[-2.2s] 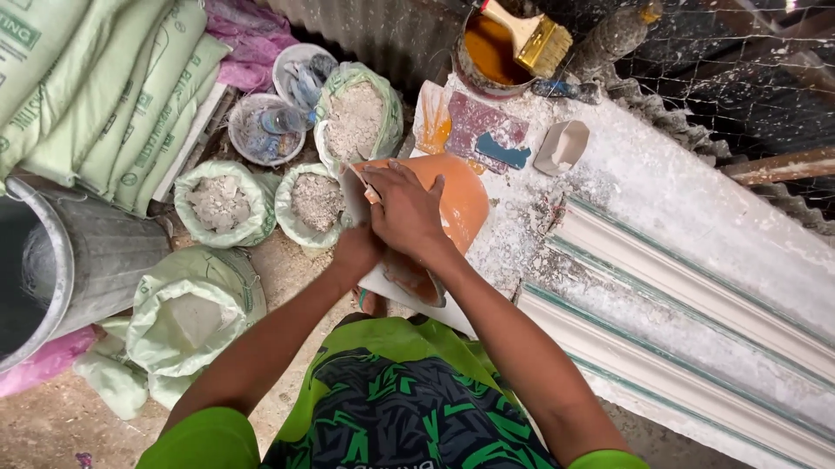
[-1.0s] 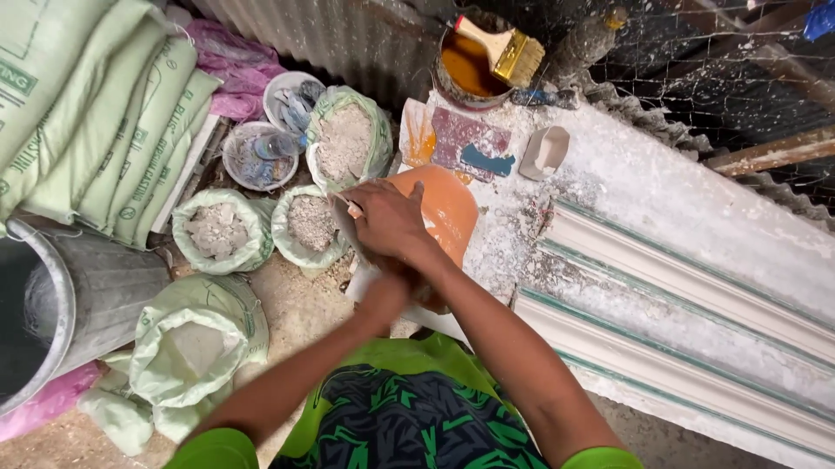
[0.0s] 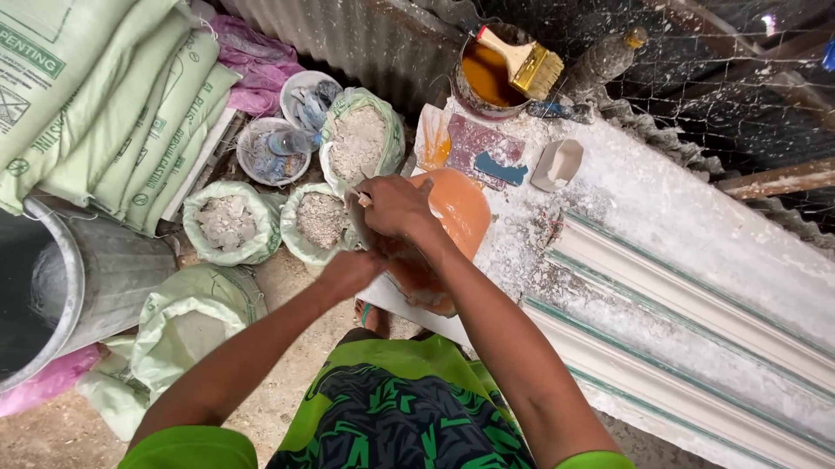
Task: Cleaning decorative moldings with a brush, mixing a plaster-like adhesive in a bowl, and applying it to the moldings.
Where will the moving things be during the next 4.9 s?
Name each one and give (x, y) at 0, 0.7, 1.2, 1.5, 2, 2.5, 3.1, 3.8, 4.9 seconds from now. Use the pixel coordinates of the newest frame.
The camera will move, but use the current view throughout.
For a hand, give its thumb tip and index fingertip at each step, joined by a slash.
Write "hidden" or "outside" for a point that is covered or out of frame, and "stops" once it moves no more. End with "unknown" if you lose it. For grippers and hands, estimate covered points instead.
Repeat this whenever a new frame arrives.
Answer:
orange plastic bucket: (425, 237) (422, 247) (448, 231) (455, 230) (459, 209) (417, 243) (414, 236) (425, 254) (429, 263)
purple-handled putty knife: hidden (370, 249) (374, 224) (381, 220) (394, 202) (458, 230) (454, 207) (413, 234) (432, 231)
left hand: (372, 262)/(370, 263) (358, 248)/(356, 244) (365, 219)/(364, 216) (376, 222)/(373, 222) (387, 219)/(385, 214) (443, 245)/(449, 236) (441, 224)/(439, 232) (428, 234)/(424, 238) (425, 251)/(427, 241)
right hand: (372, 202)/(358, 193) (380, 196)/(364, 187) (454, 179)/(429, 160) (468, 177)/(447, 159) (492, 162)/(477, 130) (491, 254)/(508, 238) (498, 200)/(486, 193) (456, 175)/(441, 173) (508, 226)/(487, 214)

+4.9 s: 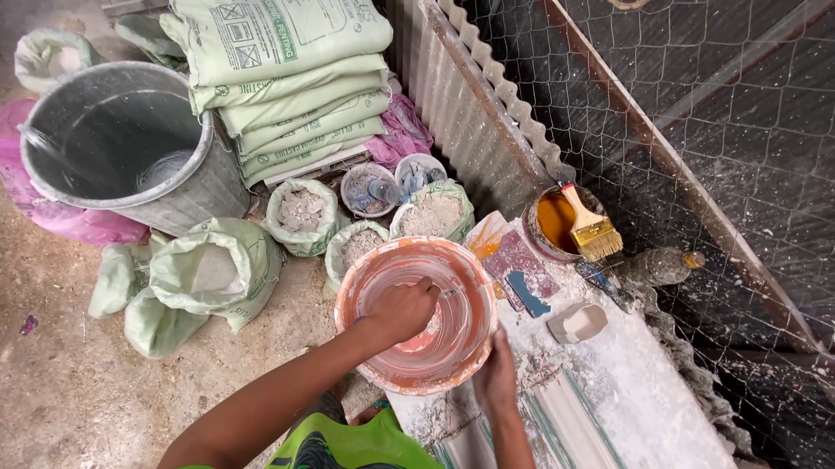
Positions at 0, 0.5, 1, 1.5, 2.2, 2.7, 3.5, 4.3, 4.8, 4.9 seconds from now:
orange plastic bucket: (416, 314) (413, 309) (415, 312) (408, 310) (406, 304) (416, 325) (435, 283) (437, 282) (438, 277) (440, 270)
purple-handled putty knife: (436, 293) (438, 292) (464, 322) (431, 259) (438, 294) (447, 360) (469, 312) (460, 345) (419, 303) (441, 308)
left hand: (421, 304)/(427, 299) (421, 305)/(427, 295) (442, 322)/(447, 322) (427, 282)/(423, 287) (433, 297)/(428, 297) (435, 343)/(429, 345) (476, 319)/(464, 332) (462, 349)/(449, 359) (420, 322)/(416, 324) (436, 326)/(431, 328)
right hand: (497, 324)/(488, 310) (485, 296)/(483, 278) (500, 287)/(489, 278) (493, 281)/(482, 274) (494, 282)/(484, 273) (487, 281)/(478, 270) (502, 270)/(493, 255) (494, 266)/(488, 252) (486, 242)/(475, 232) (482, 241)/(472, 230)

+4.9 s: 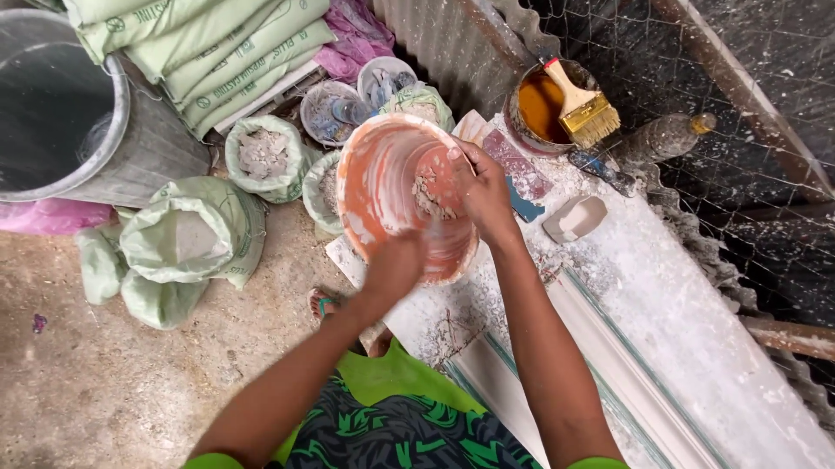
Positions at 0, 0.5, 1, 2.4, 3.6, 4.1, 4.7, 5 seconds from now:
orange plastic bucket: (408, 199) (390, 217) (381, 219) (413, 225) (391, 229) (389, 224) (390, 218) (376, 214)
purple-handled putty knife: (425, 236) (429, 277) hidden (442, 252) hidden (397, 294) (373, 223) (359, 182)
left hand: (423, 256)/(419, 258) (416, 289)/(416, 291) (370, 279)/(374, 275) (452, 238)/(448, 249) (415, 246)/(414, 252) (405, 260)/(404, 267) (376, 243)/(375, 248) (345, 214)/(344, 219)
right hand: (450, 156)/(437, 145) (370, 201)/(368, 192) (346, 212)/(340, 201) (449, 189)/(439, 178) (376, 170)/(365, 160) (393, 172)/(379, 153) (412, 167)/(402, 152) (396, 162)/(386, 153)

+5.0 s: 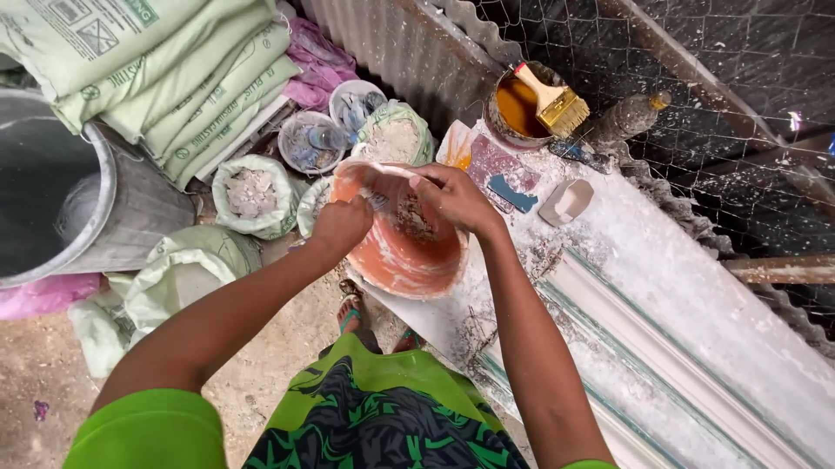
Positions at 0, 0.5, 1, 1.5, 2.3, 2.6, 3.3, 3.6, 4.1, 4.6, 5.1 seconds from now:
orange plastic bucket: (402, 228) (417, 218) (461, 286) (433, 248) (421, 228) (421, 224) (428, 230) (423, 218) (407, 212) (404, 217) (407, 224)
purple-handled putty knife: (367, 202) (404, 191) (459, 313) (439, 278) (432, 300) (438, 310) (403, 295) (408, 288) (384, 263) (416, 254) (441, 247)
left hand: (359, 234)/(358, 239) (387, 206)/(388, 207) (442, 317)/(436, 322) (438, 281)/(430, 287) (455, 277)/(455, 277) (452, 284)/(446, 288) (423, 294)/(415, 304) (425, 286)/(418, 291) (413, 258)/(408, 256) (431, 258)/(428, 259) (443, 236)/(441, 236)
right hand: (413, 179)/(402, 172) (474, 184)/(481, 168) (492, 243)/(542, 212) (482, 224)/(485, 198) (452, 226)/(450, 196) (461, 221)/(462, 188) (470, 216)/(477, 193) (462, 203)/(470, 178) (437, 186)/(448, 161) (425, 194)/(417, 159) (431, 198)/(424, 162)

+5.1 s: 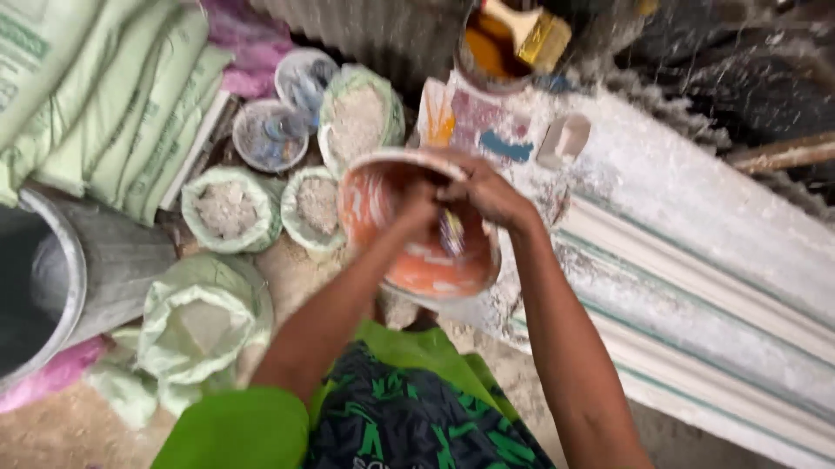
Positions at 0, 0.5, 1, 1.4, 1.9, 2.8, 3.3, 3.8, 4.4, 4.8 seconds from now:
orange plastic bucket: (419, 223) (409, 227) (399, 225) (400, 214) (403, 215) (397, 223) (385, 231) (396, 220) (558, 271) (548, 266)
purple-handled putty knife: (444, 219) hidden hidden hidden hidden hidden (383, 256) (417, 257) (369, 228) (383, 227)
left hand: (444, 207)/(441, 207) (413, 230)/(406, 234) (400, 237)/(397, 245) (375, 212)/(375, 215) (404, 276)/(403, 278) (385, 248)/(378, 245) (383, 262)/(372, 261) (418, 257)/(407, 267) (372, 221)/(365, 218) (384, 224)/(382, 218)
right hand: (437, 189)/(419, 150) (425, 189)/(404, 156) (410, 192)/(385, 155) (410, 193)/(382, 148) (425, 180)/(402, 138) (413, 185)/(387, 146) (392, 198)/(362, 162) (427, 191)/(406, 149) (617, 305)/(617, 280) (619, 285)/(610, 259)

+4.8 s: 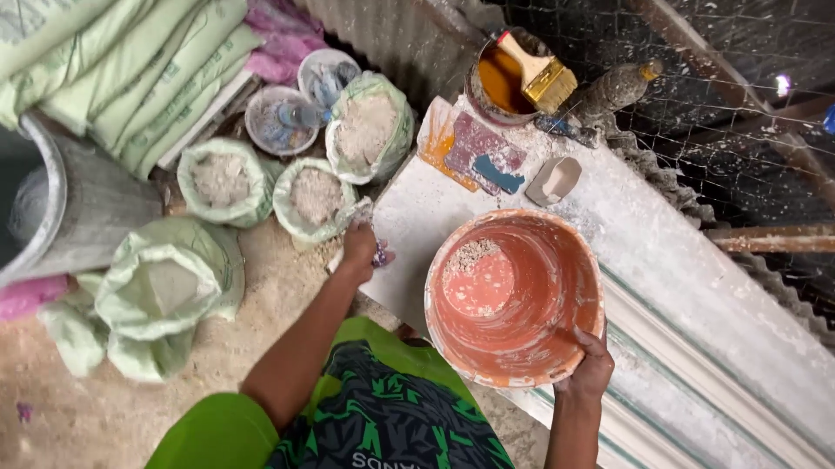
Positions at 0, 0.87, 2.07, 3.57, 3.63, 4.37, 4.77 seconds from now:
orange plastic bucket: (513, 297) (516, 293) (488, 288) (413, 240) (413, 244) (386, 231) (389, 234)
purple-handled putty knife: (364, 227) (363, 238) (403, 191) (419, 311) (401, 301) (379, 295) (343, 245)
left hand: (364, 224)/(365, 218) (366, 275)/(365, 246) (398, 214)/(399, 188) (401, 332)/(391, 319) (397, 330)/(387, 316) (368, 302)/(369, 291) (316, 267)/(322, 258)
right hand: (576, 329)/(574, 303) (584, 307)/(591, 271) (549, 316)/(569, 284) (481, 257)/(490, 230) (480, 259)/(490, 235) (435, 227)/(439, 207) (445, 232)/(448, 208)

